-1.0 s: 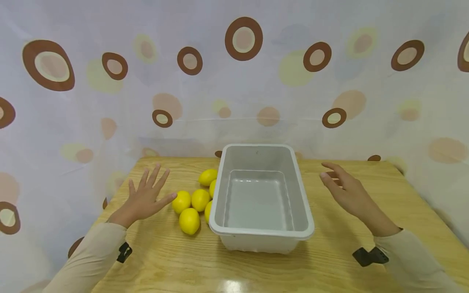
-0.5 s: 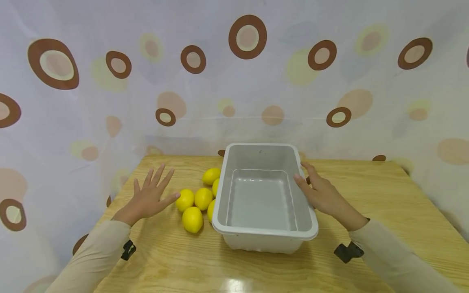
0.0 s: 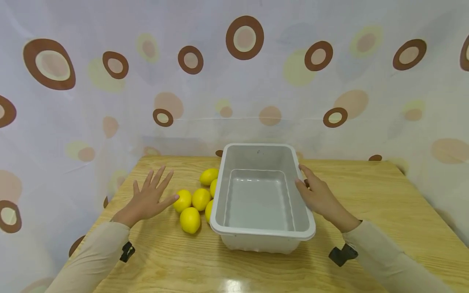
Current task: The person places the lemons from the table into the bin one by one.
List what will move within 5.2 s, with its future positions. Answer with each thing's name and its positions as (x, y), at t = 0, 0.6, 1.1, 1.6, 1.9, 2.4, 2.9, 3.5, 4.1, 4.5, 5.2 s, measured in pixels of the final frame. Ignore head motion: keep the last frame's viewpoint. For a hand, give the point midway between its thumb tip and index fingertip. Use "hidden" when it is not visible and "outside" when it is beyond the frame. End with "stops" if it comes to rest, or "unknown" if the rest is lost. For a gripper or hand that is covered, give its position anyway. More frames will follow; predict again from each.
yellow lemon: (190, 220) (190, 220) (190, 220) (191, 220) (191, 220) (192, 221) (191, 222) (187, 203) (206, 171) (233, 149) (255, 137)

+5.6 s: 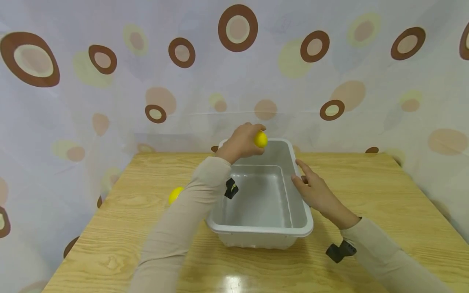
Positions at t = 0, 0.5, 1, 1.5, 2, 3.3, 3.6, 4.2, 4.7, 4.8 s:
yellow lemon: (259, 140) (263, 152) (261, 161) (259, 167) (254, 175) (253, 178) (255, 181) (263, 188) stops
left hand: (268, 140) (270, 153) (269, 162) (266, 169) (262, 176) (263, 176) (265, 178) (274, 175) (280, 168) (281, 165)

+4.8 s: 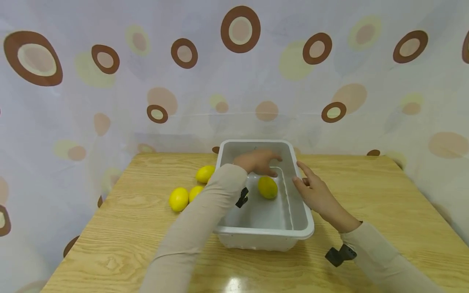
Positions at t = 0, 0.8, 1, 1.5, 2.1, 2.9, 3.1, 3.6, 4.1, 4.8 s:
yellow lemon: (179, 199) (179, 199) (179, 199) (179, 199) (179, 199) (180, 198) (180, 199) (180, 198) (176, 195) (180, 168)
left hand: (282, 167) (251, 145) (233, 145) (206, 157) (193, 177) (195, 196) (195, 197) (195, 196) (190, 193) (195, 168)

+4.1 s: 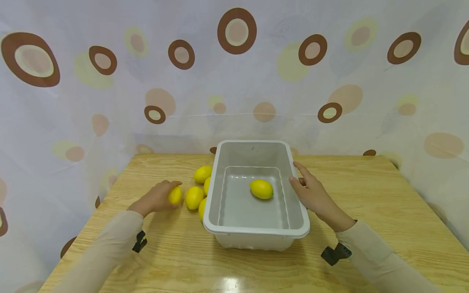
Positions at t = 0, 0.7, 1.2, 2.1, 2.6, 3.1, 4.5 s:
yellow lemon: (173, 195) (177, 168) (199, 145) (243, 135) (257, 147) (251, 163) (244, 176)
left hand: (188, 193) (192, 168) (213, 145) (255, 136) (265, 149) (259, 167) (251, 177)

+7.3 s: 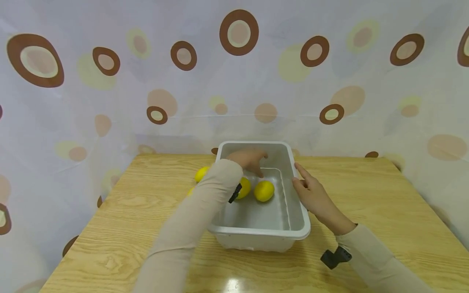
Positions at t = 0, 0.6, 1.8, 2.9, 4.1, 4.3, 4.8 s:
yellow lemon: hidden (203, 211) (203, 211) hidden hidden hidden (204, 224)
left hand: (270, 166) (262, 141) (206, 181) (219, 211) (227, 211) (226, 212) (221, 216)

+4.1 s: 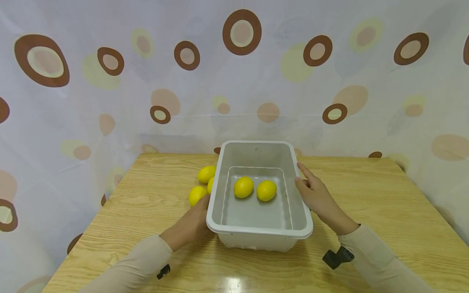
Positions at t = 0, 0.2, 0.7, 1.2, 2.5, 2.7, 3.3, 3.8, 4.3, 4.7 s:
yellow lemon: hidden hidden (206, 223) (195, 208) (245, 143) (256, 144) (264, 152) (262, 161) (261, 168) (261, 173)
left hand: (229, 211) (229, 211) (223, 215) (207, 205) (255, 146) (266, 146) (273, 155) (270, 161) (270, 168) (270, 172)

